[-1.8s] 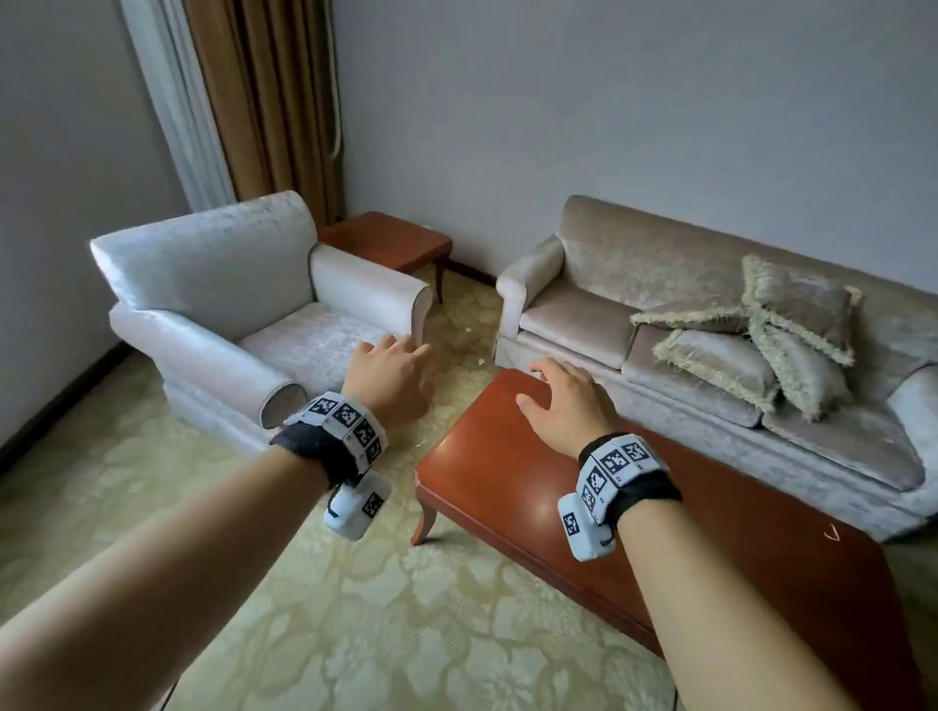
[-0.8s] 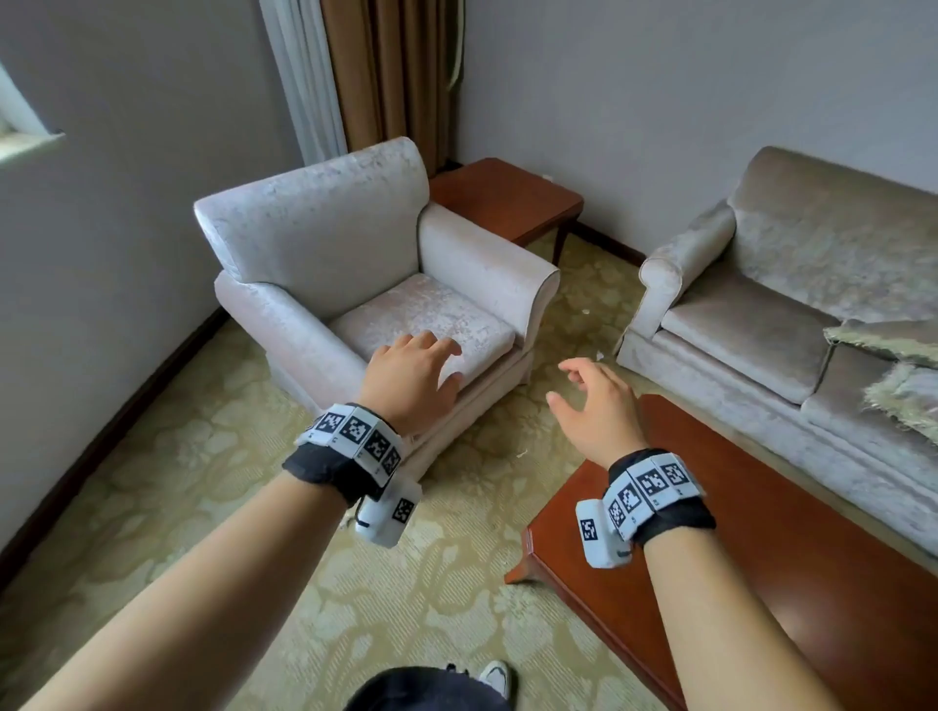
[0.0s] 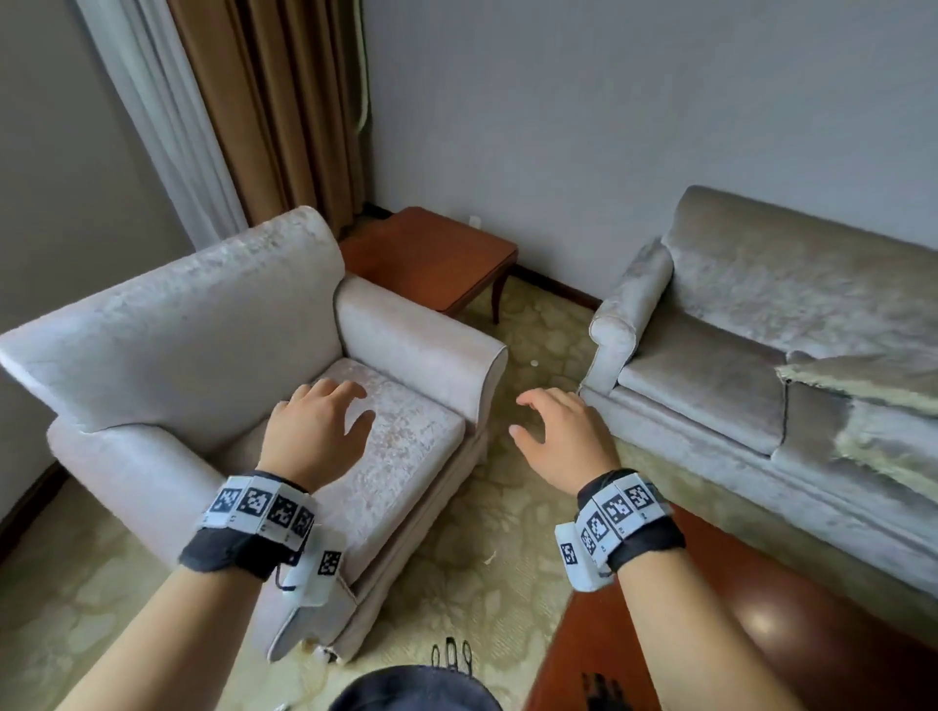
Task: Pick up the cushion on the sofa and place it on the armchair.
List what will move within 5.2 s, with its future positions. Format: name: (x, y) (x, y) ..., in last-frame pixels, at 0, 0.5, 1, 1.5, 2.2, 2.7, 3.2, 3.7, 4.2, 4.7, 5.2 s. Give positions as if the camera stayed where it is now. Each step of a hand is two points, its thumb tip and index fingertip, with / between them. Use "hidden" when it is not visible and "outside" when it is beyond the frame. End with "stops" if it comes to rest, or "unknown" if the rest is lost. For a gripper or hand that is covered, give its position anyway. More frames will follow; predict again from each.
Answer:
left hand: (372, 412)/(362, 395) (513, 297)/(508, 287) (571, 231)/(563, 225) (730, 226)/(723, 229) outside/(937, 274) outside outside outside outside outside outside
right hand: (516, 426)/(519, 405) (597, 334)/(606, 324) (630, 260)/(633, 257) (780, 265)/(793, 264) outside outside outside outside outside outside outside

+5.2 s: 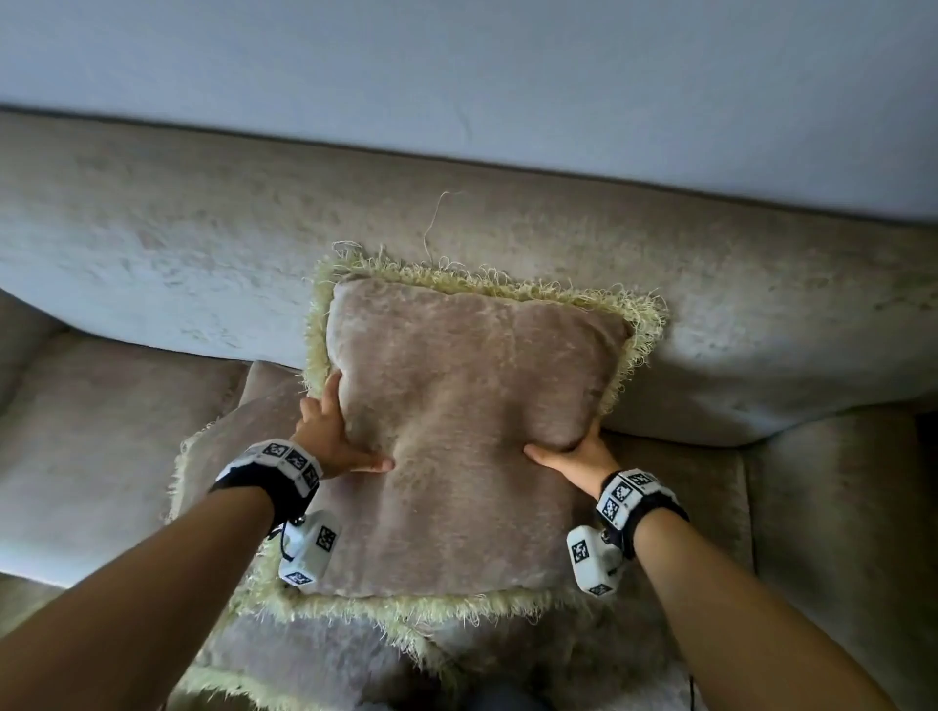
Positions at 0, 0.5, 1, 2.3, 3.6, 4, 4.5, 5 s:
taupe fringed velvet cushion: (466, 437) (392, 439) outside outside outside outside outside outside
left hand: (395, 466)/(335, 368) (297, 509)/(203, 389) outside unknown
right hand: (522, 450)/(578, 408) (470, 440)/(511, 382) outside/(46, 452) outside outside outside outside outside

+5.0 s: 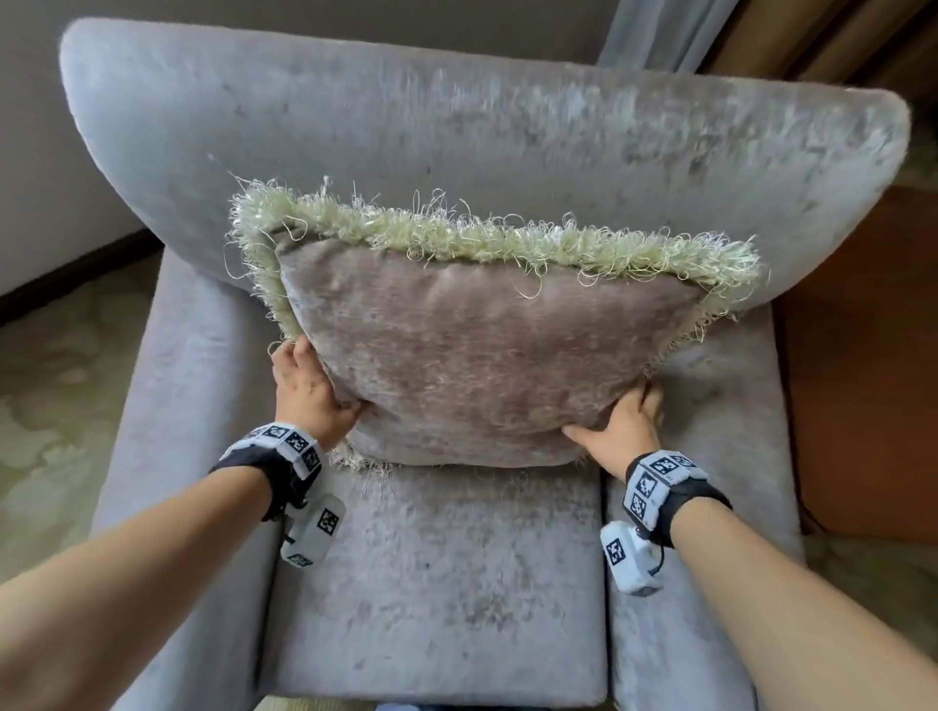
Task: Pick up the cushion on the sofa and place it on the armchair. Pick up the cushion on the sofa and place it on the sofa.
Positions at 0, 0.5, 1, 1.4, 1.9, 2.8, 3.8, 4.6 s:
taupe fringed velvet cushion: (484, 344) (471, 341) (467, 349) (488, 373) (519, 609) hidden hidden hidden
left hand: (371, 405)/(310, 339) (355, 347)/(299, 222) (314, 349)/(290, 236) (349, 358)/(348, 247) outside unknown
right hand: (564, 426)/(639, 378) (602, 334)/(641, 301) (624, 357)/(644, 357) (668, 411)/(709, 344) outside unknown

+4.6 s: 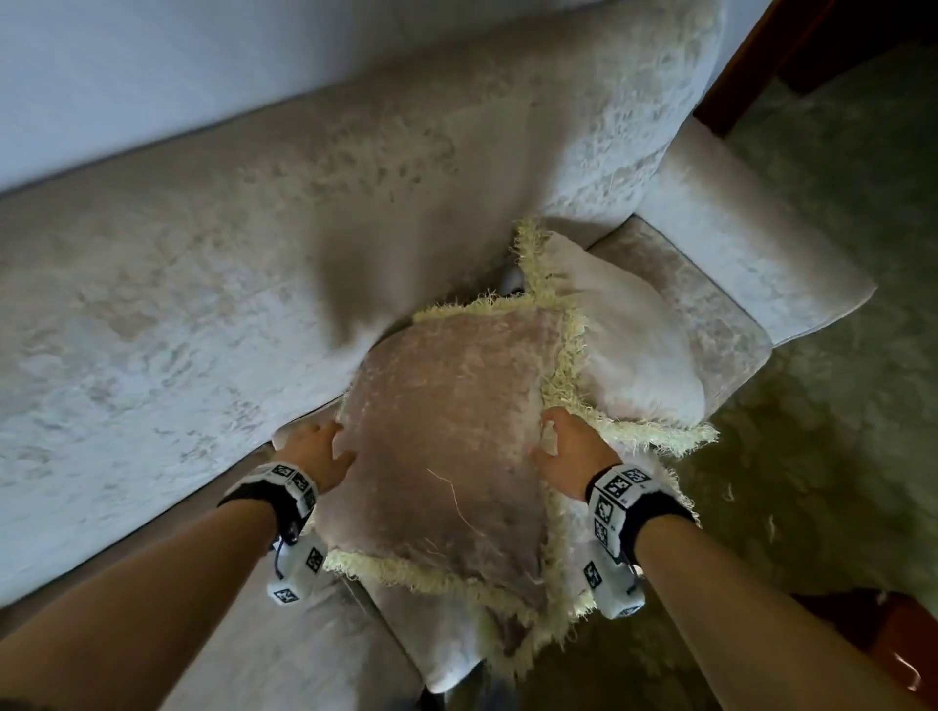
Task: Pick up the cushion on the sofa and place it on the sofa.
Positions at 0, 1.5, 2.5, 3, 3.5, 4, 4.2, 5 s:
taupe fringed velvet cushion: (447, 447) (381, 436) (41, 495) (73, 515) (49, 511) (56, 496) (71, 494) (68, 528)
left hand: (359, 447)/(341, 424) (269, 544)/(181, 455) outside outside outside outside outside outside
right hand: (527, 450)/(541, 413) (445, 481)/(480, 394) (131, 517)/(149, 448) (128, 538)/(141, 447) (77, 523)/(87, 432) (97, 518)/(106, 432) (91, 530)/(123, 437) (56, 550)/(129, 427)

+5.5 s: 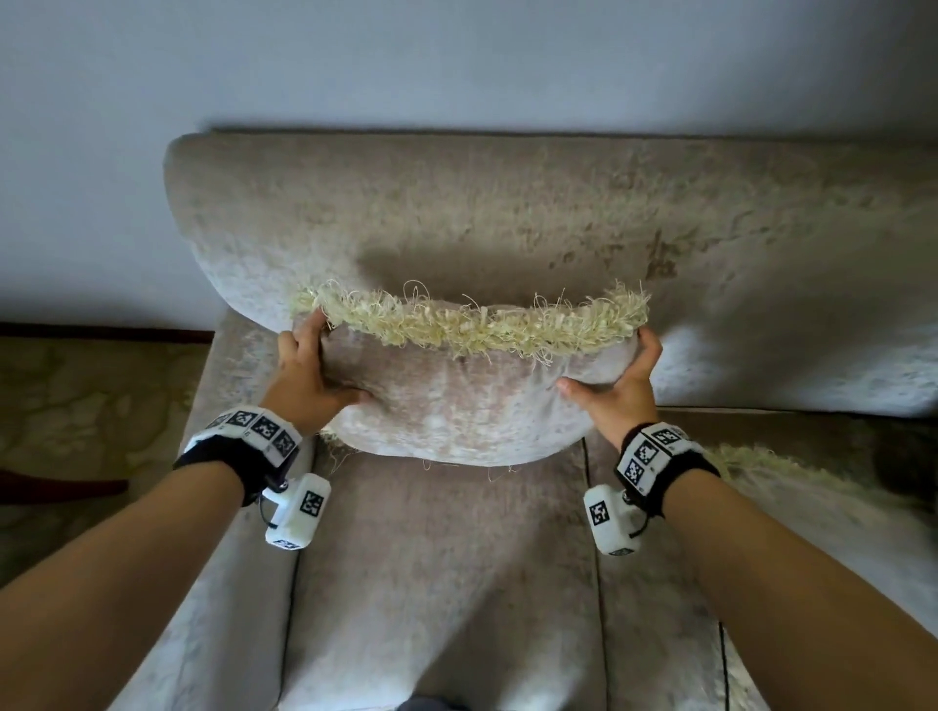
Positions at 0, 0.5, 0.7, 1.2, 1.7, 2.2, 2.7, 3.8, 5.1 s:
taupe fringed velvet cushion: (469, 381) (466, 397) (467, 388) (445, 374) stops
taupe fringed velvet cushion: outside outside outside outside outside outside outside (900, 548) outside
left hand: (371, 398)/(322, 312) (378, 381)/(342, 303) (383, 365)/(349, 295) (567, 395)/(555, 346) outside (923, 641)/(890, 585) outside outside outside
right hand: (568, 384)/(632, 331) (563, 374)/(632, 311) (569, 377)/(628, 317) (823, 460)/(837, 438) outside outside outside outside outside

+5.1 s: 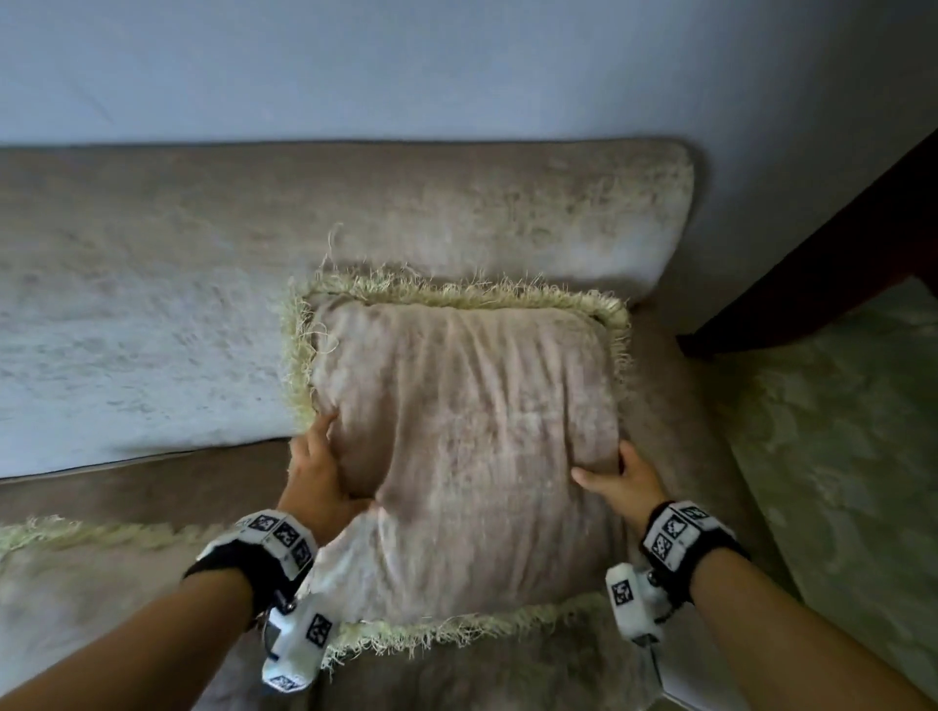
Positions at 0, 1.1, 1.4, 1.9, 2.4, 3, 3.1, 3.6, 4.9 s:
taupe fringed velvet cushion: (469, 457) (472, 505) (482, 391) (475, 395) (478, 393) (484, 385) (482, 380) (513, 382) (513, 382)
taupe fringed velvet cushion: (95, 601) (95, 601) (95, 601) (95, 601) (95, 601) (95, 601) (95, 601) (95, 601) outside
left hand: (378, 506)/(332, 411) (419, 504)/(372, 439) (419, 430)/(355, 366) (402, 448)/(335, 393) (409, 419)/(340, 342) (404, 414)/(343, 352) (404, 411)/(338, 345) (307, 465)/(281, 414) outside
right hand: (572, 477)/(588, 442) (541, 479)/(581, 419) (568, 418)/(619, 351) (542, 425)/(591, 366) (557, 374)/(590, 331) (575, 378)/(608, 335) (570, 376)/(612, 335) (544, 426)/(594, 403) (190, 659)/(293, 581)

